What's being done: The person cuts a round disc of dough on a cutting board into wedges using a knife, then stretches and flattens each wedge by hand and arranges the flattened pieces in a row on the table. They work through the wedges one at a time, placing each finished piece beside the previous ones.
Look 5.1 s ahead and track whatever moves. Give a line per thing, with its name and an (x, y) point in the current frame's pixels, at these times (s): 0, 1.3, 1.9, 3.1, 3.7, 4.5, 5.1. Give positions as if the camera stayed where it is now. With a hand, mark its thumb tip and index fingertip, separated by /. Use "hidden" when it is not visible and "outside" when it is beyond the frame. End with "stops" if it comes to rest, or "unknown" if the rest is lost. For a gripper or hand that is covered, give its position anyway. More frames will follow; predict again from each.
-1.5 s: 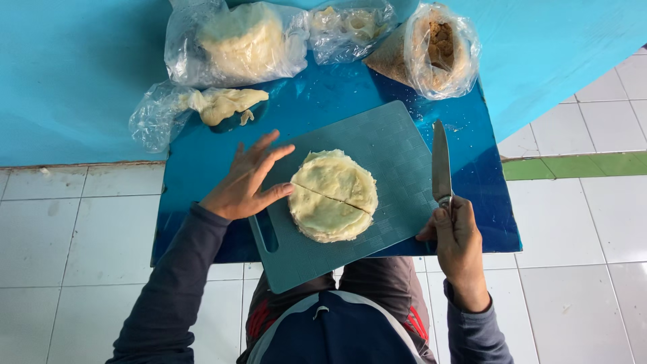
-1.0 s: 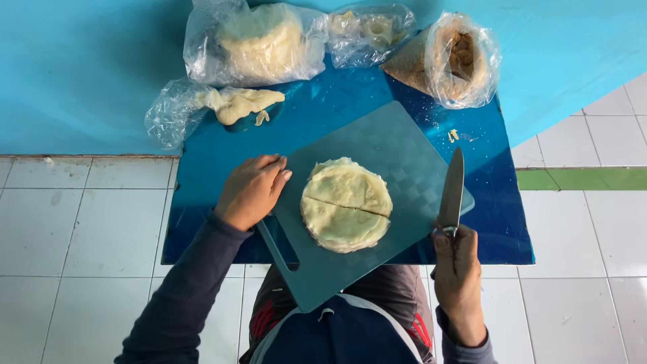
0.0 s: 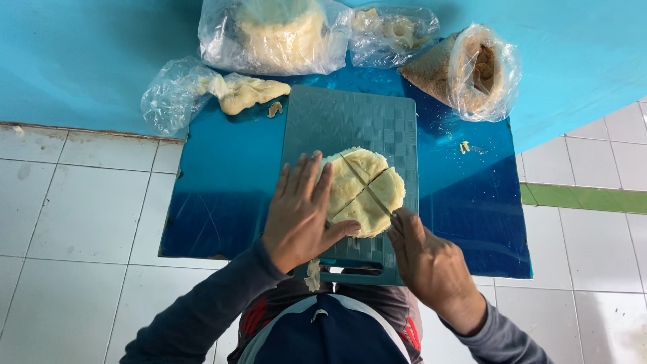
kitchen knife: (391, 215) (375, 212) (373, 210) (361, 189) (364, 203) (368, 213) (375, 229)
left hand: (357, 228)/(324, 165) (344, 230)/(314, 172) (358, 240)/(337, 191) (361, 237)/(345, 190) (364, 240)/(349, 194) (364, 244)/(353, 200) (364, 245)/(350, 205)
right hand: (394, 228)/(403, 213) (376, 226)/(387, 214) (377, 227)/(381, 197) (381, 218)/(353, 169) (387, 230)/(357, 183) (385, 241)/(363, 193) (406, 262)/(373, 215)

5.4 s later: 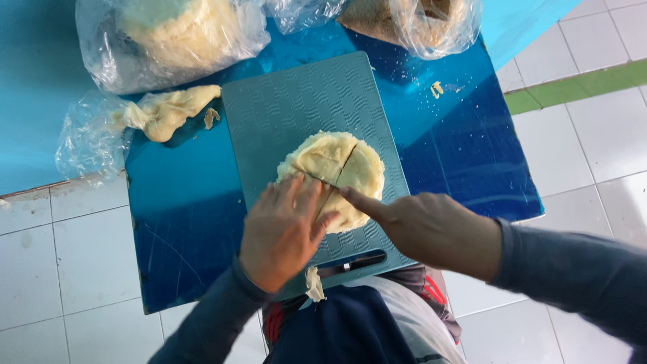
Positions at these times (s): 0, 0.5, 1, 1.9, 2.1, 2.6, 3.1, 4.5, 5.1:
kitchen knife: (356, 198) (353, 193) (385, 208) (383, 209) (383, 206) (379, 206) (384, 212) (431, 227) (416, 200)
left hand: (336, 221)/(316, 178) (326, 215)/(336, 168) (326, 211)/(338, 164) (323, 207)/(343, 163) (323, 204)/(358, 164) (315, 205)/(347, 174) (315, 202)/(351, 172) (317, 198)/(348, 167) (354, 227)/(349, 190)
right hand: (398, 222)/(347, 181) (387, 219)/(345, 176) (383, 227)/(387, 201) (378, 221)/(396, 214) (375, 215)/(394, 210) (373, 216)/(391, 213) (374, 217)/(398, 215) (442, 229)/(459, 239) (436, 224)/(404, 186)

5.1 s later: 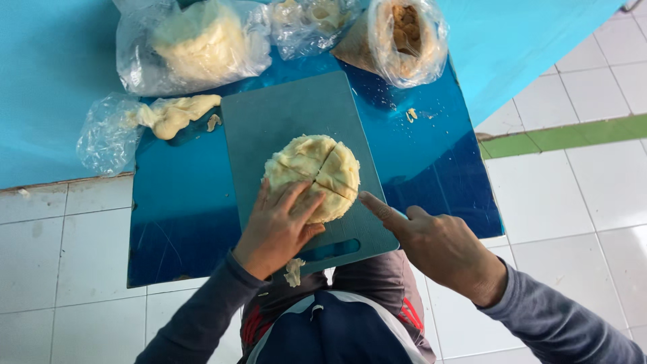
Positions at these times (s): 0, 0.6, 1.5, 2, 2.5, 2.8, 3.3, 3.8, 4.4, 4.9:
kitchen knife: (376, 205) (340, 190) (343, 181) (355, 191) (382, 218) (366, 197) (283, 168) (275, 164) (279, 171) (286, 188)
left hand: (323, 228)/(321, 194) (326, 220)/(323, 192) (317, 220)/(321, 192) (323, 219)/(322, 191) (325, 221)/(323, 193) (316, 215)/(305, 183) (303, 194)/(292, 178) (303, 195)/(292, 183) (305, 188)/(311, 147) (311, 191)/(318, 156)
right hand: (395, 230)/(364, 190) (407, 230)/(356, 188) (411, 227)/(363, 189) (398, 233)/(370, 194) (432, 259)/(405, 212) (426, 239)/(404, 185) (337, 191)/(315, 154) (337, 192)/(309, 155) (333, 191)/(309, 155) (352, 208)/(322, 167)

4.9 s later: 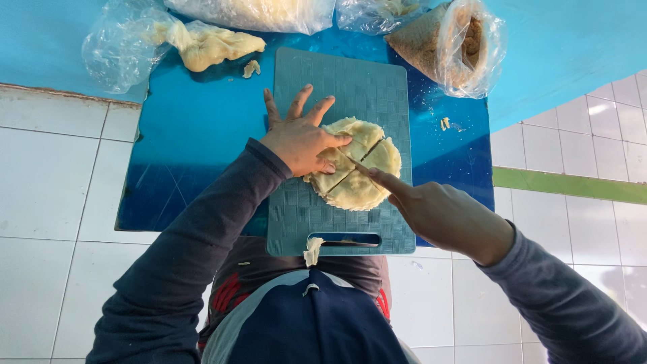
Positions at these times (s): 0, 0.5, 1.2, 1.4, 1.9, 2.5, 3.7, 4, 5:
teal plastic cutting board: (342, 152) (342, 152) (342, 152) (342, 152) (331, 162) (274, 169) (285, 169) (289, 179) (289, 179)
kitchen knife: (372, 174) (380, 190) (543, 211) (509, 193) (485, 175) (513, 192) stops
round disc of dough: (354, 165) (354, 165) (354, 165) (354, 165) (340, 169) (272, 169) (279, 170) stops
small clear plastic bag with dough scraps: (380, 15) (380, 15) (380, 15) (380, 15) (380, 15) (380, 15) outside (421, 15) (345, 103)
small scrap of dough: hidden hidden hidden hidden hidden hidden (412, 8) (430, 66) (368, 96)
left hand: (333, 175)/(347, 142) (333, 176)/(348, 143) (328, 220)/(323, 177) (329, 282)/(334, 244) (289, 249)/(300, 237) (178, 225)/(188, 209) (186, 136)/(180, 108) (289, 89)/(285, 41) (329, 98)/(319, 84)
right hand: (389, 203)/(368, 157) (395, 211)/(376, 167) (520, 217)/(537, 193) (482, 199)/(494, 184) (452, 189)/(474, 171) (393, 124)/(395, 97) outside outside (361, 101)/(384, 72)

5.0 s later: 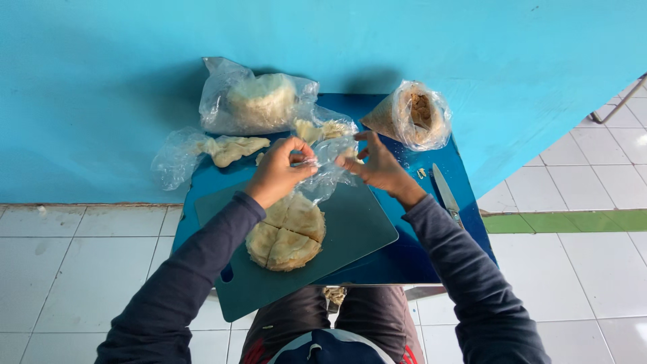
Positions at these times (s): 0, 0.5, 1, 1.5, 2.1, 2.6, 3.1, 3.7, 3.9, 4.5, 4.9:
small clear plastic bag with dough scraps: (327, 167) (334, 151) (328, 132) (329, 130) (324, 128) (332, 131) (335, 111) (335, 137) stops
left hand: (314, 166)/(306, 157) (328, 165)/(317, 149) (298, 116)/(303, 119) (291, 105)/(305, 106) (309, 121)/(309, 97) (313, 104)/(312, 92) (312, 137)/(311, 108) (282, 174)/(281, 164) (276, 206)/(277, 190) (279, 210)/(278, 191) (280, 208)/(274, 185)
right hand: (341, 164)/(359, 141) (367, 119)/(363, 114) (367, 135)/(356, 138) (377, 129)/(373, 126) (353, 159)/(355, 151) (341, 155)/(328, 137) (349, 122)/(334, 105) (316, 204)/(317, 192) (297, 223)/(301, 204) (296, 221)/(307, 197) (303, 218)/(311, 192)

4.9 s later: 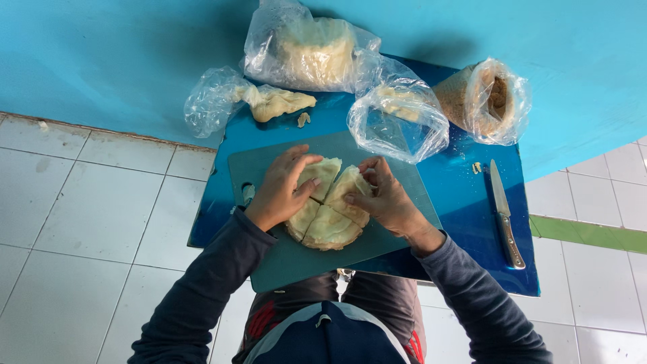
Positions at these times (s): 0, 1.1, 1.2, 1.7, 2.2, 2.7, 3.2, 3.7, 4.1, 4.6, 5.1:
kitchen knife: (503, 214) (503, 214) (503, 214) (519, 223) (386, 252) (395, 265) (419, 227) (406, 241) (439, 202) (401, 169) (365, 142)
round disc of dough: (327, 203) (336, 209) (336, 208) (338, 210) (337, 210) (337, 210) (337, 210) (336, 211) (337, 209) (336, 210) (337, 205)
left hand: (322, 184)/(320, 158) (330, 257)/(343, 235) (327, 254)/(342, 235) (348, 277)/(351, 232) (342, 270)/(346, 235) (343, 269)/(349, 234) (340, 195)/(325, 162) (342, 195)/(332, 166) (342, 192)/(335, 176) (340, 189)/(339, 169) (340, 191)/(342, 168)
right hand: (346, 199)/(358, 172) (494, 210)/(516, 189) (498, 223)/(513, 210) (514, 239)/(518, 233) (399, 287)/(383, 251) (414, 307)/(395, 268) (427, 260)/(416, 224) (416, 268)/(402, 235) (442, 226)/(438, 193) (418, 179)/(396, 181) (379, 166)/(348, 169)

